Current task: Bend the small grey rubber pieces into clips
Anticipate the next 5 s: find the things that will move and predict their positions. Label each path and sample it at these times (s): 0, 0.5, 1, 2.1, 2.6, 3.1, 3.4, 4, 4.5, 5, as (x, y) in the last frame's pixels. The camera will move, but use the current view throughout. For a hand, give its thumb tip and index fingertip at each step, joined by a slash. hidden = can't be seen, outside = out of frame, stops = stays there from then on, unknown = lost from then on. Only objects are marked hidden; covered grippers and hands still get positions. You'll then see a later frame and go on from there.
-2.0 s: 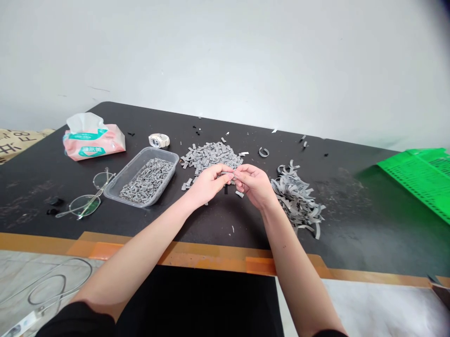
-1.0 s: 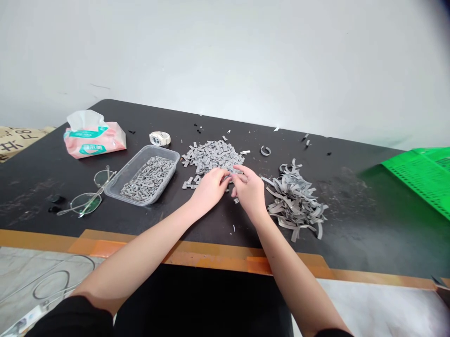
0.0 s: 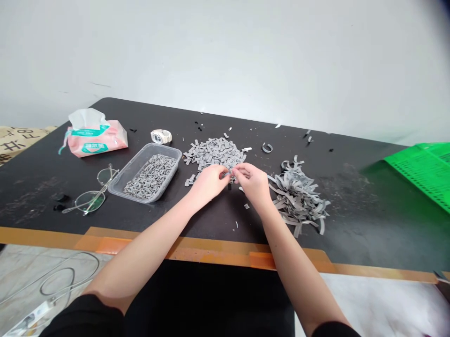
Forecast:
small grey rubber strip: hidden hidden hidden (247, 188) (237, 170) (231, 170) (232, 170) (233, 169) (237, 172) (237, 171)
left hand: (228, 174)/(226, 180) (227, 165)/(224, 171) (245, 187)/(243, 193) (249, 188)/(246, 192) (234, 167)/(236, 172) (233, 171)/(233, 180) (231, 170)/(230, 181) (230, 170)/(231, 178) (234, 169)/(234, 177) (237, 169)/(233, 172)
right hand: (233, 173)/(230, 173) (236, 183)/(232, 188) (240, 212)/(236, 213) (242, 189)/(246, 185) (236, 170)/(239, 168) (231, 171)/(231, 169) (233, 170)/(231, 170) (234, 169)/(233, 166) (235, 164)/(237, 173) (236, 164)/(235, 170)

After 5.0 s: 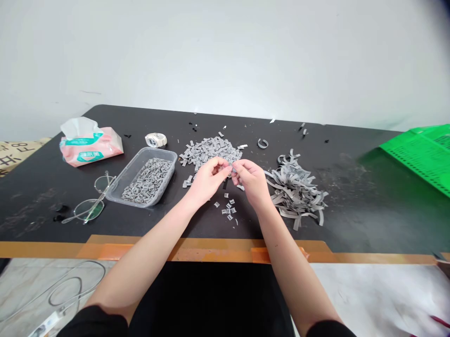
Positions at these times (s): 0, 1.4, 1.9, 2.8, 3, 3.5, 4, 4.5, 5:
small grey rubber strip: (233, 169) (227, 169) (223, 166) hidden hidden hidden hidden hidden hidden
small grey rubber strip: hidden hidden hidden (249, 161) (236, 170) (228, 172) (232, 173) (232, 170) (235, 175)
left hand: (232, 168)/(229, 171) (224, 168)/(220, 174) (217, 164)/(214, 169) (225, 195)/(227, 197) (227, 194)/(229, 196) (227, 171)/(228, 171) (231, 168)/(233, 165) (230, 169)/(233, 169) (233, 176)/(236, 176)
right hand: (230, 162)/(231, 169) (226, 172)/(222, 169) (232, 171)/(228, 167) (248, 160)/(248, 163) (236, 168)/(237, 168) (228, 172)/(230, 170) (228, 168)/(228, 171) (231, 170)/(234, 174) (233, 178)/(233, 180)

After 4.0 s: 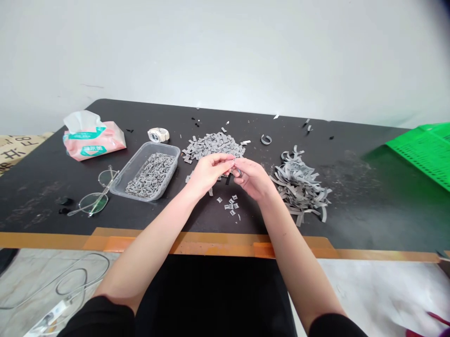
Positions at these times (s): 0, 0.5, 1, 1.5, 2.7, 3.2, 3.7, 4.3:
left hand: (235, 163)/(236, 160) (233, 164)/(237, 164) (237, 171)/(239, 171) (233, 172)/(234, 174) (239, 170)/(238, 169) stops
right hand: (232, 163)/(231, 166) (235, 165)/(237, 169) (237, 172)/(236, 175) (236, 171)/(238, 169) (240, 165)/(238, 170) (244, 161)/(239, 166) (237, 166)/(241, 169) (235, 161)/(238, 164)

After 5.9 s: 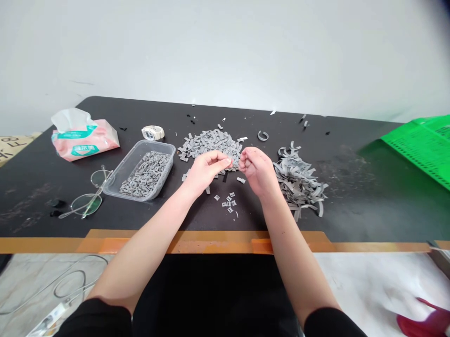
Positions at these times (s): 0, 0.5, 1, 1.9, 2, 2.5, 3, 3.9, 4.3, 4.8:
left hand: (234, 160)/(230, 166) (229, 155)/(223, 169) (232, 162)/(228, 171) (231, 159)/(229, 165) (230, 161)/(228, 166) (230, 158)/(225, 165) (231, 158)/(229, 165) (232, 156)/(228, 163) (229, 160)/(228, 163) (228, 167)/(226, 168)
right hand: (244, 149)/(244, 155) (228, 161)/(228, 160) (232, 158)/(234, 160) (229, 162)/(231, 160) (228, 162)/(231, 160) (233, 158)/(233, 157) (229, 161)/(231, 163) (233, 158)/(230, 156) (232, 158)/(229, 160) (226, 159)/(228, 166)

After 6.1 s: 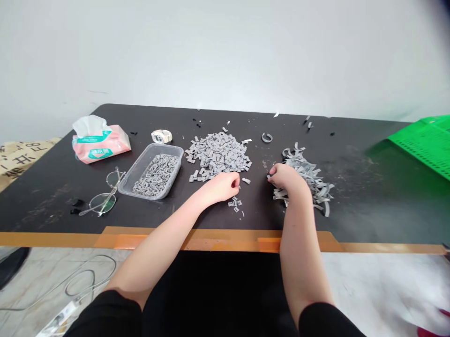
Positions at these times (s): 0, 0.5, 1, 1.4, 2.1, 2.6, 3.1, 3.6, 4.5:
small grey rubber strip: (269, 177) (241, 164) (239, 161) (239, 165) (238, 163) (235, 160) stops
left hand: (238, 189)/(238, 191) (240, 166)/(238, 165) (239, 163)/(237, 161) (238, 164)/(236, 164) (237, 165)/(241, 161) (233, 164)/(238, 157) (236, 163)/(237, 160) (237, 157)/(237, 157) (240, 163)/(239, 159)
right hand: (265, 175)/(268, 176) (244, 168)/(244, 167) (241, 163)/(242, 159) (239, 161)/(243, 160) (239, 160)/(241, 163) (238, 159)/(237, 159) (239, 159)/(240, 157) (237, 165)/(235, 154) (244, 159)/(241, 162)

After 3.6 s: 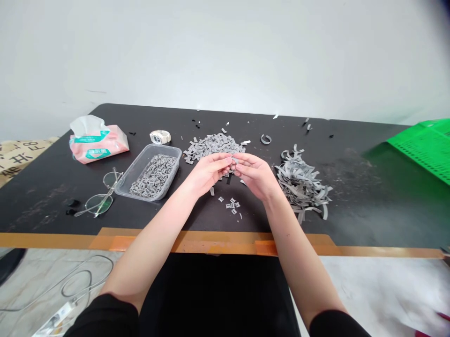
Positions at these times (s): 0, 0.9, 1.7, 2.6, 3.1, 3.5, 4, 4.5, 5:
left hand: (235, 159)/(235, 159) (238, 165)/(237, 161) (243, 171)/(242, 167) (237, 161)/(236, 159) (236, 166)/(238, 160) (235, 163)/(241, 161) (233, 164)/(237, 169) (236, 168)/(237, 168) (232, 164)/(233, 169)
right hand: (235, 167)/(234, 156) (242, 161)/(240, 164) (236, 162)/(241, 164) (245, 161)/(242, 159) (236, 163)/(238, 161) stops

